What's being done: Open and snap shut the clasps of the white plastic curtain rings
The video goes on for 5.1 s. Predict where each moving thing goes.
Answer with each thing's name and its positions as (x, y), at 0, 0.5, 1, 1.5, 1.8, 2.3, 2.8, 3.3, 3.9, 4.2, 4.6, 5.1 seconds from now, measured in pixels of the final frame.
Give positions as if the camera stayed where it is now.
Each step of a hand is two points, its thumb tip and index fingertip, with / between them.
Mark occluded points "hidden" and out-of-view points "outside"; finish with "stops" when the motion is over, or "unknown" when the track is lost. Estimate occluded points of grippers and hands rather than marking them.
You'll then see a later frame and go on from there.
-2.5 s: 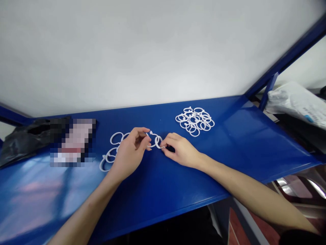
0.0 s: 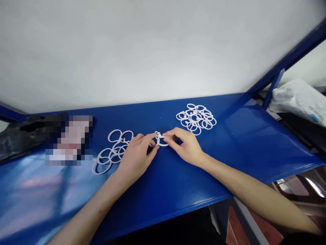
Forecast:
white plastic curtain ring: (162, 140) (170, 133) (162, 150) (162, 151) (162, 150) (161, 153) (194, 115) hidden hidden hidden hidden hidden
white plastic curtain ring: hidden (141, 138) (141, 138) (141, 138) (141, 138) (141, 138) (140, 137) (154, 134) (164, 142) (169, 147) (166, 145) (162, 148)
left hand: (157, 146)/(158, 136) (153, 141)/(152, 136) (156, 145)/(160, 149) (156, 147)/(161, 153) (156, 146)/(159, 150) (157, 147)/(158, 155) (146, 140)/(143, 139) (153, 141)/(151, 142) (164, 150)/(167, 152) (161, 144)/(160, 140) (161, 143)/(161, 140) (158, 145)/(163, 142)
right hand: (165, 139)/(163, 137) (173, 129)/(173, 129) (166, 150)/(160, 150) (167, 152)/(165, 156) (166, 150)/(162, 151) (166, 155)/(159, 155) (191, 110)/(188, 111) (179, 121)/(177, 120) (166, 142)/(169, 137) (169, 141)/(167, 139) (168, 146)/(165, 140) (167, 149)/(161, 149)

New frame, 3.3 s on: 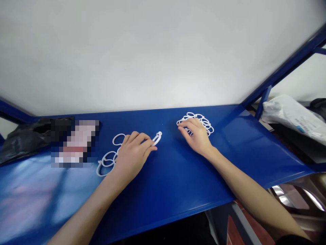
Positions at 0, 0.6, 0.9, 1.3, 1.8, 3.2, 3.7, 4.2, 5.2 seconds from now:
white plastic curtain ring: (157, 139) (166, 146) (170, 150) (168, 149) (165, 152) (199, 126) hidden hidden hidden
white plastic curtain ring: hidden (133, 140) (133, 140) (133, 140) (133, 140) (143, 137) (166, 151) stops
left hand: (155, 146)/(153, 146) (165, 154)/(168, 155) (163, 148)/(162, 144) (163, 147)/(163, 145) (160, 149)/(165, 146) (140, 136)/(143, 131) (160, 149)/(164, 140) (162, 145)/(164, 144) (161, 147)/(166, 144)
right hand: (180, 128)/(177, 126) (167, 146)/(170, 142) (171, 146)/(168, 144) (169, 150)/(167, 144) (169, 153)/(163, 153) (196, 125)/(193, 124) (165, 156)/(162, 146) (169, 150)/(167, 147) (170, 153)/(166, 151)

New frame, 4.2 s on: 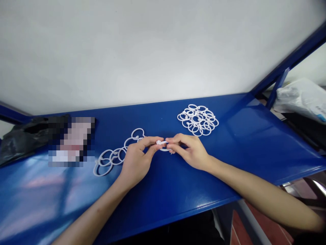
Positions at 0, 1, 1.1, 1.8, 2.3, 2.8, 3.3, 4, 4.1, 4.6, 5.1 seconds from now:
white plastic curtain ring: (164, 146) (165, 148) (166, 144) (197, 120) hidden hidden hidden hidden hidden hidden hidden
white plastic curtain ring: (138, 135) (138, 135) (138, 135) (150, 138) (160, 140) (168, 144) (167, 148) (170, 145) (169, 146) (166, 152) (196, 115)
white plastic curtain ring: (131, 144) (131, 144) (131, 144) (145, 144) (156, 145) (165, 151) (162, 157) (147, 138) (147, 138) (147, 138) hidden
left hand: (161, 142)/(163, 141) (161, 144)/(166, 141) (161, 143)/(163, 137) (145, 137)/(146, 132) (155, 139)/(159, 136) (168, 157)/(165, 134) (163, 151)/(164, 151) (162, 145)/(164, 144) (164, 146)/(166, 147) (160, 148)/(164, 151) (155, 141)/(156, 132)
right hand: (169, 147)/(166, 144) (169, 151)/(165, 149) (171, 143)/(168, 142) (197, 118)/(199, 121) (173, 140)/(172, 131) (171, 143)/(170, 139) (171, 147)/(167, 145) (171, 140)/(175, 142) (171, 142)/(172, 142) (170, 152)/(168, 154) (194, 114)/(191, 114)

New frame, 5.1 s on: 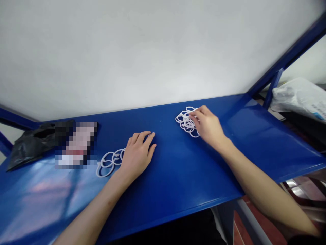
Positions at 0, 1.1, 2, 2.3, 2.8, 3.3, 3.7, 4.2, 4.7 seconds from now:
white plastic curtain ring: (192, 116) (199, 118) hidden hidden hidden hidden hidden hidden hidden
white plastic curtain ring: hidden (146, 137) (162, 147) (163, 150) (195, 114) (202, 112) hidden hidden hidden
white plastic curtain ring: (127, 153) (127, 153) (127, 153) (127, 153) (130, 155) (133, 157) (135, 158) (148, 151) (165, 151)
left hand: (154, 143)/(154, 134) (148, 143)/(149, 139) (159, 144)/(161, 143) (160, 149)/(167, 146) (146, 142)/(146, 133) (141, 146)/(143, 138) (138, 154)/(145, 142) (152, 144)/(157, 140) (160, 146)/(160, 140)
right hand: (191, 116)/(188, 116) (199, 117)/(197, 120) (166, 147)/(163, 143) (168, 151)/(162, 152) (192, 111)/(190, 111) (199, 108)/(197, 109) (170, 145)/(167, 144) (165, 154)/(163, 148) (166, 148)/(168, 146)

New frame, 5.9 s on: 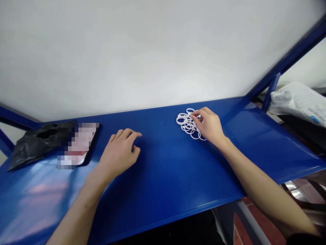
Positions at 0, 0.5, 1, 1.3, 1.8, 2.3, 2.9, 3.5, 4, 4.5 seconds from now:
white plastic curtain ring: hidden (128, 154) (137, 148) (157, 148) (162, 154) (170, 143) (195, 113) hidden hidden hidden
white plastic curtain ring: (112, 158) (112, 158) (112, 158) (112, 158) (112, 158) (121, 155) (129, 151) (145, 144) (164, 152) (167, 149)
left hand: (134, 145)/(141, 136) (128, 144)/(137, 142) (136, 142)/(134, 145) (150, 143)/(147, 149) (157, 151)/(161, 156) (152, 147)/(155, 143) (131, 145)/(129, 147) (140, 138)/(137, 140) (159, 146)/(161, 149) (158, 147)/(161, 146)
right hand: (192, 116)/(191, 116) (193, 115)/(191, 115) (174, 137)/(170, 134) (166, 154)/(164, 143) (169, 154)/(163, 155) (172, 140)/(167, 139) (193, 110)/(191, 111) (170, 138)/(168, 130) (167, 149)/(163, 148) (170, 145)/(165, 144)

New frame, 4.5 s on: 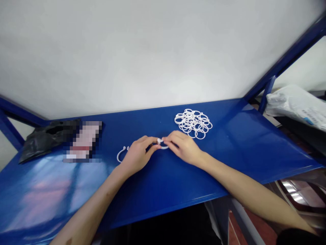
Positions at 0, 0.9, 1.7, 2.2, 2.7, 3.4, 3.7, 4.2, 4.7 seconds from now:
white plastic curtain ring: (163, 144) (200, 116) hidden hidden hidden hidden hidden hidden hidden
white plastic curtain ring: (123, 156) (140, 146) (163, 149) (165, 144) (202, 116) hidden hidden hidden hidden
left hand: (157, 144)/(159, 144) (141, 140)/(142, 141) (158, 146)/(163, 148) (162, 146)/(163, 138) (154, 142)/(153, 134) stops
right hand: (167, 142)/(163, 141) (196, 112)/(195, 112) (165, 149)/(164, 151) (167, 143)/(164, 143) (199, 113)/(199, 109) (168, 151)/(164, 143) (167, 151)/(164, 143) (182, 124)/(187, 111) (182, 123)/(189, 110)

